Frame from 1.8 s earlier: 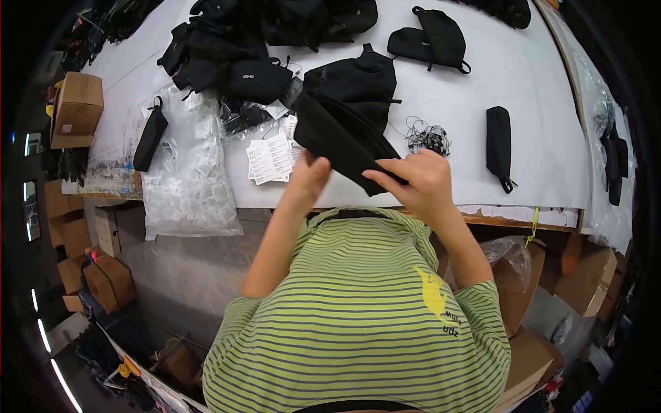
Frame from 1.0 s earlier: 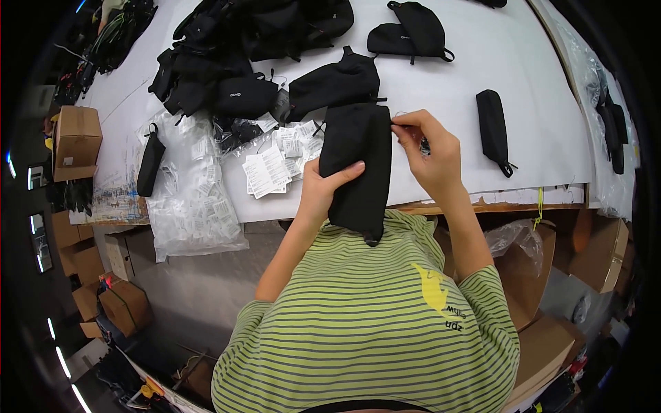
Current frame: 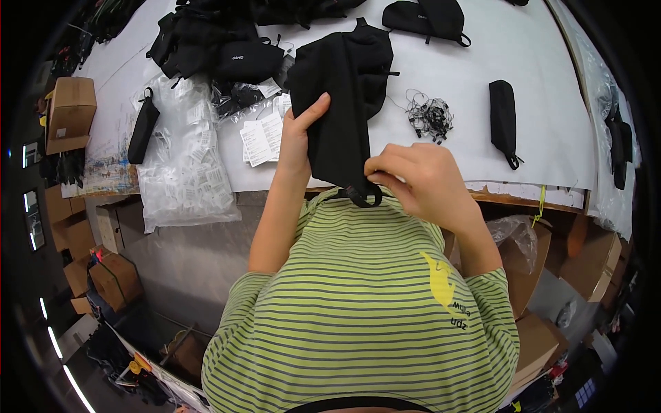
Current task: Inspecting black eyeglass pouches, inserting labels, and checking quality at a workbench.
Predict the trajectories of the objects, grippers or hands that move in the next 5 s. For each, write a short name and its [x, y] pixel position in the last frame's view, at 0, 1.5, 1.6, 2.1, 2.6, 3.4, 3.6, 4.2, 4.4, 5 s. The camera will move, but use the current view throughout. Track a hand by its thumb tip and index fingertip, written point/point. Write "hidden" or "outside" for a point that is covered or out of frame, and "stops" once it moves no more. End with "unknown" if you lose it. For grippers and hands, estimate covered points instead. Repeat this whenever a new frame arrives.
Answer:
black zippered eyeglass pouch: [333, 116] [352, 159] [354, 157] [363, 155] [363, 160] [360, 162] [360, 161] [359, 159] [349, 150] [345, 160]
left hand: [323, 95]/[333, 90] [347, 146]/[359, 127] [351, 143]/[362, 125] [367, 135]/[359, 128] [360, 135]/[353, 131] [349, 141]/[347, 135] [349, 142]/[347, 139] [351, 137]/[348, 126] [349, 115]/[342, 92] [349, 131]/[342, 108]
right hand: [379, 178]/[378, 172] [407, 99]/[400, 77] [388, 123]/[383, 96] [377, 143]/[389, 107] [373, 146]/[382, 110] [373, 152]/[375, 114] [374, 150]/[375, 113] [375, 144]/[372, 108] [372, 126]/[367, 95] [361, 125]/[364, 106]

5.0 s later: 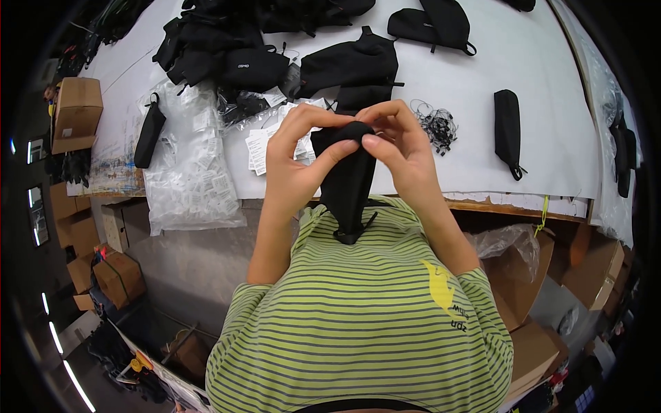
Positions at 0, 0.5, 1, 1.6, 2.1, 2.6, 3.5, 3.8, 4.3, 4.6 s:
left hand: [352, 146]/[345, 123] [354, 149]/[346, 128] [351, 148]/[343, 127] [347, 138]/[342, 124] [330, 125]/[331, 120] [340, 147]/[341, 120] [338, 156]/[343, 119] [343, 157]/[343, 119] [334, 128]/[335, 123] [334, 149]/[340, 120]
right hand: [363, 141]/[367, 121] [363, 144]/[364, 125] [362, 145]/[363, 124] [362, 165]/[357, 124] [355, 164]/[347, 130] [357, 162]/[352, 133] stops

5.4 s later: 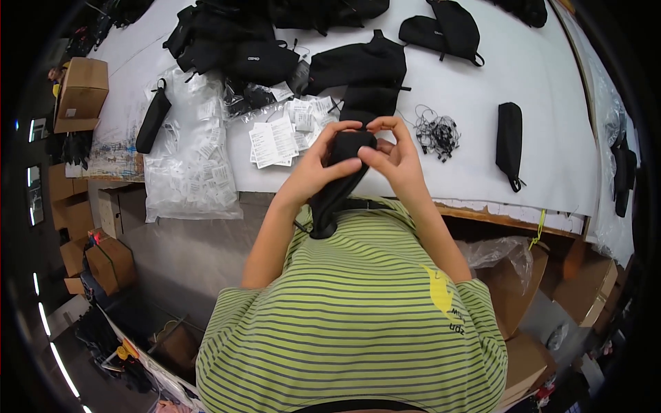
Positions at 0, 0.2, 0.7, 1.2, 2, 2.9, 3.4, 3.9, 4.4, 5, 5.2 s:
black zippered eyeglass pouch: [339, 181] [358, 166] [357, 123] [361, 154] [394, 150] [380, 165] [474, 132] [522, 142] stops
printed paper hang tags: hidden hidden hidden hidden hidden hidden [277, 140] [264, 144] [256, 142] [265, 140] [273, 147]
left hand: [360, 158]/[358, 125] [352, 159]/[350, 126] [360, 131]/[348, 107] [339, 156]/[345, 112] [326, 166]/[311, 111] [335, 182]/[352, 150] [286, 148]/[272, 129] [271, 146]/[239, 139] [256, 143]/[246, 136] [260, 144]/[250, 133] [270, 142]/[257, 132]
right hand: [366, 142]/[374, 128] [394, 120]/[391, 109] [365, 174]/[369, 121] [394, 170]/[397, 126] [429, 192]/[418, 174] [423, 166]/[433, 141] [502, 170]/[508, 153] [512, 162]/[518, 152] [438, 113]/[441, 112] [446, 102]/[453, 104] [456, 99]/[460, 103]

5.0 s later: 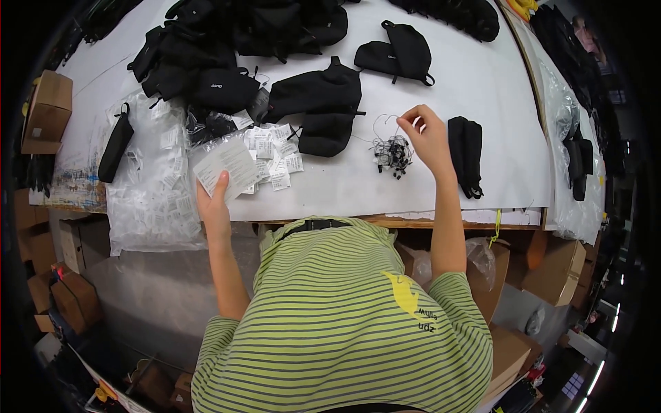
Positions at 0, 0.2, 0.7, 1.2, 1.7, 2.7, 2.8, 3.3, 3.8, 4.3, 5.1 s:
black zippered eyeglass pouch: [311, 93] [311, 93] [311, 93] [311, 93] [311, 93] [311, 93] [311, 93] [311, 93] [311, 93] [309, 100] [319, 131]
printed paper hang tags: [226, 168] [236, 175] [267, 171] [311, 182] [314, 186] [324, 185] [326, 185] [324, 185] [329, 213] [341, 189] [337, 181]
thin black tag string: [393, 120] [401, 110] [372, 183] [359, 175] [337, 173] [339, 181] [339, 183] [342, 176] [331, 186] [345, 168] [321, 178]
left hand: [222, 172]/[212, 162] [233, 170]/[218, 160] [291, 182]/[266, 159] [328, 188]/[317, 168] [324, 185]/[326, 171] [322, 189]/[331, 174] [321, 189]/[332, 175] [323, 191]/[333, 175] [325, 182]/[323, 182] [285, 125]/[272, 123] [309, 184]/[309, 174]
right hand: [399, 123]/[406, 124] [410, 120]/[414, 124] [377, 188]/[381, 183] [353, 181]/[355, 181] [340, 180]/[344, 179] [338, 181]/[341, 177] [340, 182]/[342, 176] [344, 179]/[346, 176] [334, 190]/[335, 191] [338, 183]/[338, 183] [322, 187]/[321, 180]

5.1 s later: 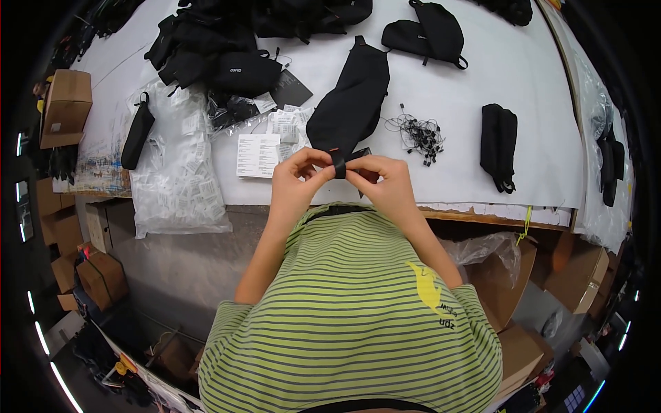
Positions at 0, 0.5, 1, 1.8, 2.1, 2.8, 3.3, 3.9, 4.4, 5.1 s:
black zippered eyeglass pouch: [344, 116] [345, 115] [343, 121] [345, 121] [344, 120] [364, 159] [353, 164] [331, 195] [324, 202] [343, 219]
printed paper hang tags: [362, 168] [355, 180] [373, 177] [374, 187] [380, 186] hidden hidden [419, 195] [427, 196] [372, 138]
thin black tag string: [346, 165] [345, 161] [356, 168] [364, 173] [372, 178] hidden hidden [396, 176] [394, 180] hidden
left hand: [333, 170]/[334, 160] [320, 160]/[317, 158] [329, 169]/[330, 167] [360, 179]/[353, 176] [369, 183]/[361, 179] [337, 143]/[353, 130] [327, 165]/[338, 155] [311, 210]/[302, 202] [302, 209]/[301, 200] [332, 249]/[331, 236]
right hand: [347, 175]/[346, 167] [363, 169]/[367, 161] [382, 166]/[386, 161] [367, 174]/[373, 179] [384, 158]/[383, 166] [380, 158]/[385, 154] [381, 173]/[387, 170] [406, 204]/[408, 184] [420, 213]/[420, 181] [387, 135]/[374, 151]

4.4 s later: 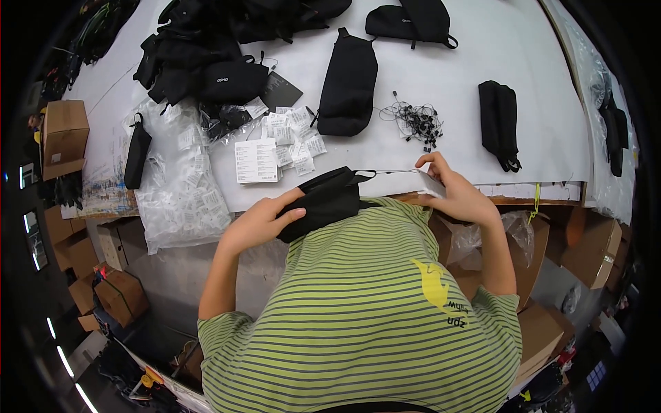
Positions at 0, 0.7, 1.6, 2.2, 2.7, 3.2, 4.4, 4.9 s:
black zippered eyeglass pouch: [322, 203] [339, 217] [352, 203] [351, 164] [305, 129] [362, 169] [346, 160] [495, 98]
printed paper hang tags: [430, 184] [366, 131] hidden hidden hidden hidden hidden hidden
left hand: [304, 211]/[303, 201] [335, 250]/[334, 236] [324, 167]/[318, 156] [322, 148]/[310, 119] [309, 137]/[298, 115] [365, 173]/[366, 151] [313, 168]/[268, 113] [263, 149]/[242, 135]
right hand: [424, 202]/[421, 169] [381, 126]/[370, 144] [375, 218]/[380, 198] [375, 175]/[376, 164] [390, 136]/[386, 149] [396, 113]/[397, 102] [390, 175]/[381, 140] [504, 140]/[513, 117]

